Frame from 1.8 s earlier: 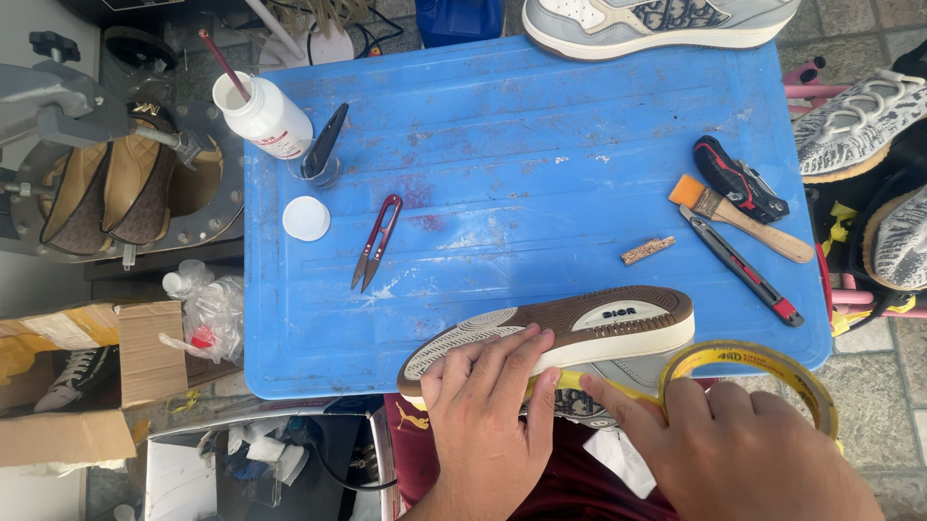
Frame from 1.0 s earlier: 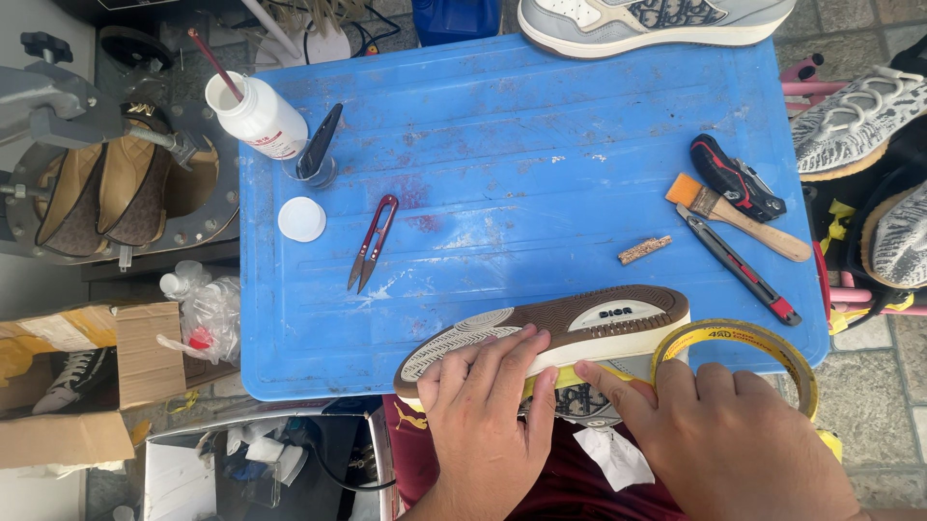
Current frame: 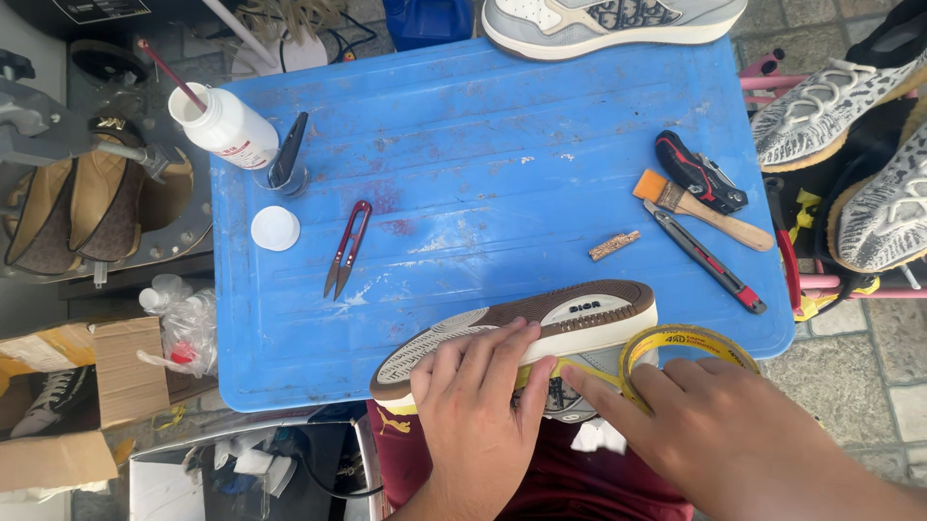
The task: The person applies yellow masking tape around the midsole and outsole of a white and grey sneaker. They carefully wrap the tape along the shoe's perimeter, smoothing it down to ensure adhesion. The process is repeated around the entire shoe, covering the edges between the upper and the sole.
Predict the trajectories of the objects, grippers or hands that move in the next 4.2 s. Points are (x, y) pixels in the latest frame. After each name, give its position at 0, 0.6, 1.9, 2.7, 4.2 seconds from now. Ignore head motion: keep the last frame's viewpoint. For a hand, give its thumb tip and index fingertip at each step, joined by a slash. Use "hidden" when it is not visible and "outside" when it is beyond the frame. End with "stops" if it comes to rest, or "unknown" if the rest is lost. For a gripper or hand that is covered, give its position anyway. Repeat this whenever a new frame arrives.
yellow masking tape roll: (690, 376) (703, 371) (699, 367) (704, 364) (720, 341)
left hand: (550, 361)/(529, 327) (550, 366)/(530, 333) (551, 368)/(531, 333) (578, 360)/(562, 319) (572, 360)/(554, 321)
right hand: (668, 450)/(592, 364) (705, 438)/(604, 363) (680, 407)/(607, 357) (685, 435)/(634, 380) (699, 406)/(620, 346)

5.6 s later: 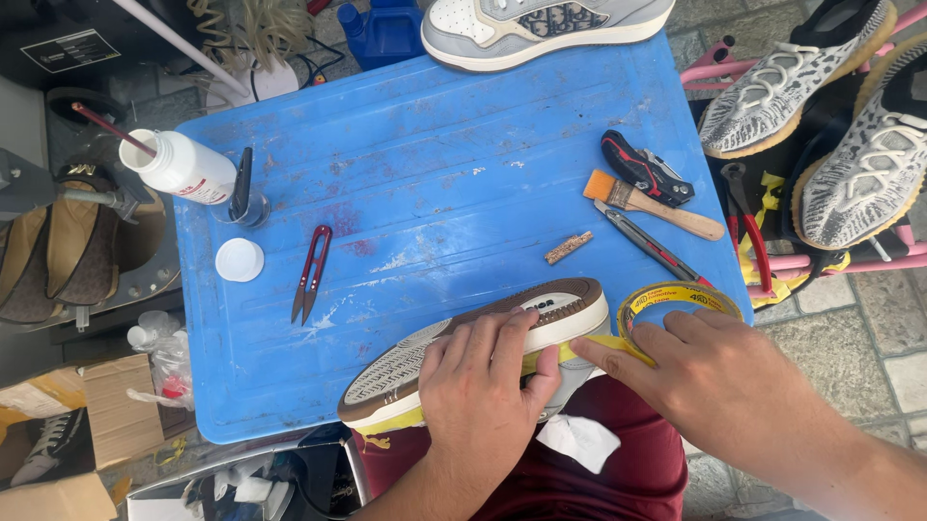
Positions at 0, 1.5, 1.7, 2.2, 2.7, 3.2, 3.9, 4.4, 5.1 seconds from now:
white and grey sneaker with brown sole: (481, 362) (475, 477) (458, 478) (430, 463) (440, 457) (466, 449) (474, 451) (474, 455) (489, 442)
yellow masking tape roll: (679, 326) outside (520, 510) (478, 505) (514, 485) (559, 487) (576, 481) (577, 457) (611, 398)
left hand: (551, 346)/(526, 313) (523, 514)/(469, 427) (510, 507)/(444, 445) (500, 478)/(394, 440) (449, 493)/(449, 381) (495, 496)/(478, 373) (501, 499)/(491, 372) (502, 498)/(493, 378) (528, 478)/(507, 349)
right hand: (656, 380)/(583, 339) outside outside/(542, 510) outside/(492, 452) (515, 428)/(506, 415) (565, 448)/(570, 427) (567, 438)/(590, 421) (579, 411)/(591, 402) (629, 464)/(645, 427)

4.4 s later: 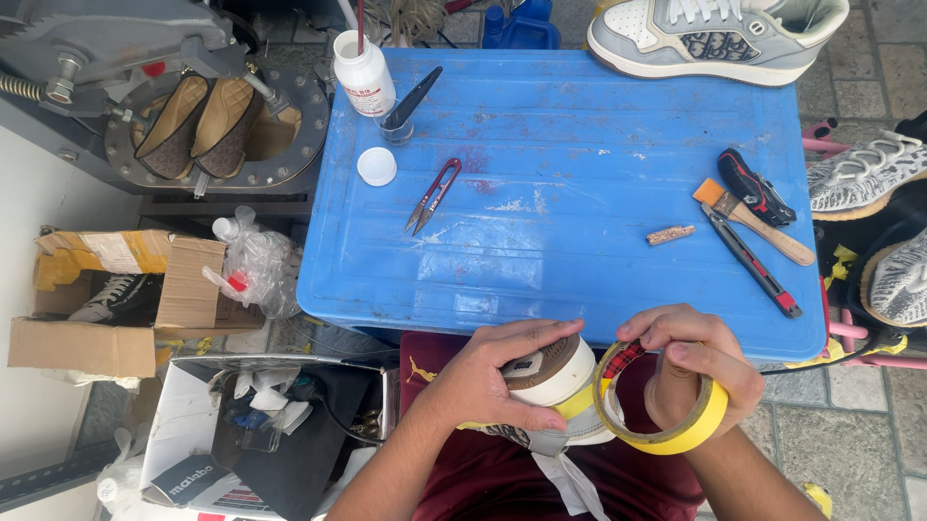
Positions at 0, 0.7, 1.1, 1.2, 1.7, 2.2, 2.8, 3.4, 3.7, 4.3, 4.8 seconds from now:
white and grey sneaker with brown sole: (545, 388) (561, 380) (558, 369) (558, 369) (559, 370) (558, 370) stops
yellow masking tape roll: (660, 392) (675, 375) (690, 330) (686, 322) (693, 318) (695, 314) (679, 312) (675, 311) (674, 312) (667, 314) (664, 318)
left hand: (563, 431)/(578, 324) (595, 416)/(594, 304) (594, 404)/(592, 286) (594, 401)/(588, 286) (594, 396)/(584, 285) (595, 397)/(583, 287) (591, 393)/(582, 287) (590, 395)/(582, 286) (589, 394)/(582, 287) (586, 394)/(581, 287) (575, 377)/(579, 292)
right hand: (671, 353)/(686, 345) (684, 435)/(702, 408) (659, 386)/(678, 357) (662, 378)/(675, 358) (681, 398)/(670, 378) (662, 373)/(651, 348) (609, 356)/(652, 343) (605, 351)/(650, 343) (605, 349)/(649, 343) (600, 353)/(644, 351) (598, 356)/(640, 348)

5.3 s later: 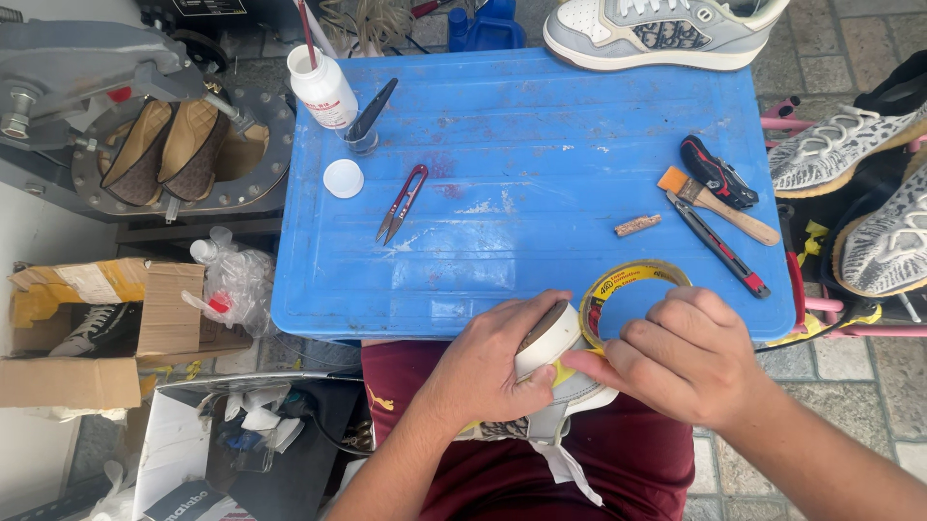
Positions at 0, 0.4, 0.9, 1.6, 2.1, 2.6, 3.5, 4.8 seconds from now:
white and grey sneaker with brown sole: (539, 376) (536, 388) (535, 385) (536, 382) (537, 384) (538, 386) (535, 390) (490, 432)
yellow masking tape roll: (637, 308) (617, 348) (618, 346) (620, 334) (617, 337) (615, 341) (607, 357) (593, 404)
left hand: (546, 376)/(558, 293) (547, 399)/(550, 323) (544, 396)/(545, 321) (551, 400)/(548, 317) (552, 396)/(550, 319) (552, 395)/(550, 323) (543, 405)/(549, 329) (482, 430)/(515, 376)
right hand: (574, 349)/(613, 352) (579, 396)/(597, 373) (572, 390)/(610, 379) (572, 378)/(609, 375) (571, 381)/(605, 368) (571, 388)/(611, 371) (566, 388)/(607, 363) (595, 478)/(534, 425)

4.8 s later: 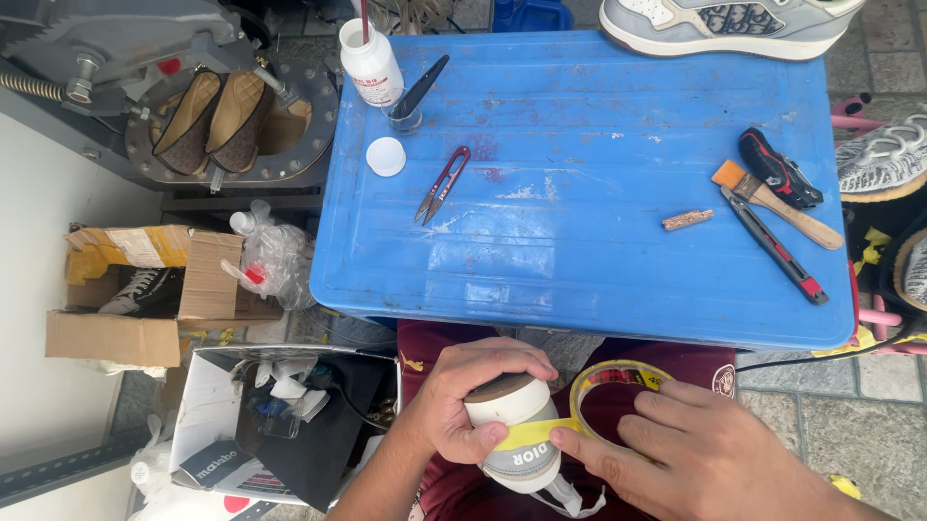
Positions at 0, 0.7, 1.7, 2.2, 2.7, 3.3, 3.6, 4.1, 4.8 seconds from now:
white and grey sneaker with brown sole: (514, 427) (509, 424) (505, 426) (503, 425) (500, 423) (497, 406) (534, 333) (563, 300) (574, 305)
yellow masking tape roll: (623, 405) (630, 384) (626, 369) (616, 377) (607, 393) (593, 353) (667, 310) (551, 293) (602, 358)
left hand: (506, 425)/(541, 371) (515, 439)/(537, 369) (515, 444)/(530, 370) (509, 442)/(529, 368) (509, 424)/(527, 362) (532, 458)/(489, 320) (526, 402)/(470, 240) (512, 344)/(477, 231) (518, 362)/(509, 277)
right hand: (621, 481)/(560, 423) (621, 468)/(553, 405) (608, 433)/(540, 403) (594, 438)/(536, 403) (580, 443)/(534, 400) (573, 420)/(528, 363) (675, 368)/(657, 275) (595, 337)/(590, 304) (615, 421)/(639, 371)

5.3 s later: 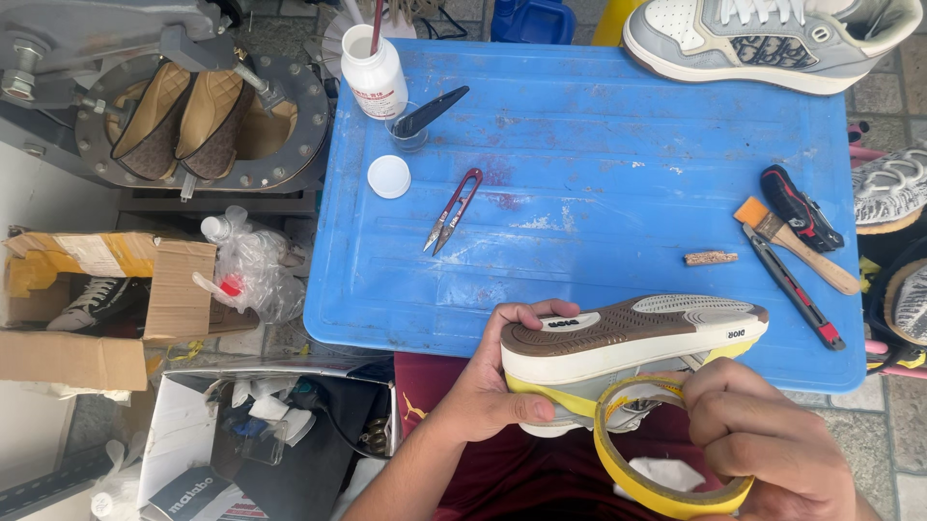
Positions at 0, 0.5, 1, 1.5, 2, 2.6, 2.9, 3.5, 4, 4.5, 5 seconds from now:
white and grey sneaker with brown sole: (623, 359) (624, 355) (623, 354) (624, 353) (619, 341) stops
yellow masking tape roll: (674, 444) (678, 432) (682, 429) (679, 419) (639, 410) (648, 410) (653, 409) (662, 402) (666, 402) (677, 378) (677, 368)
left hand: (551, 411)/(541, 322) (548, 406)/(539, 323) (546, 402)/(537, 326) (549, 389)/(529, 328) (551, 389)/(524, 320) (554, 383)/(527, 328) (558, 384)/(529, 331) (565, 390)/(528, 334) (562, 381)/(527, 336) (568, 395)/(528, 329) (573, 409)/(536, 324)
right hand: (689, 509)/(718, 471) (675, 502)/(722, 463) (664, 490)/(734, 464) (652, 477)/(705, 447) (607, 458)/(676, 445) (623, 459)/(684, 441) (627, 458)/(682, 434) (632, 448)/(687, 426) (642, 433)/(696, 419) (618, 424)/(625, 388) (607, 389)/(622, 375)

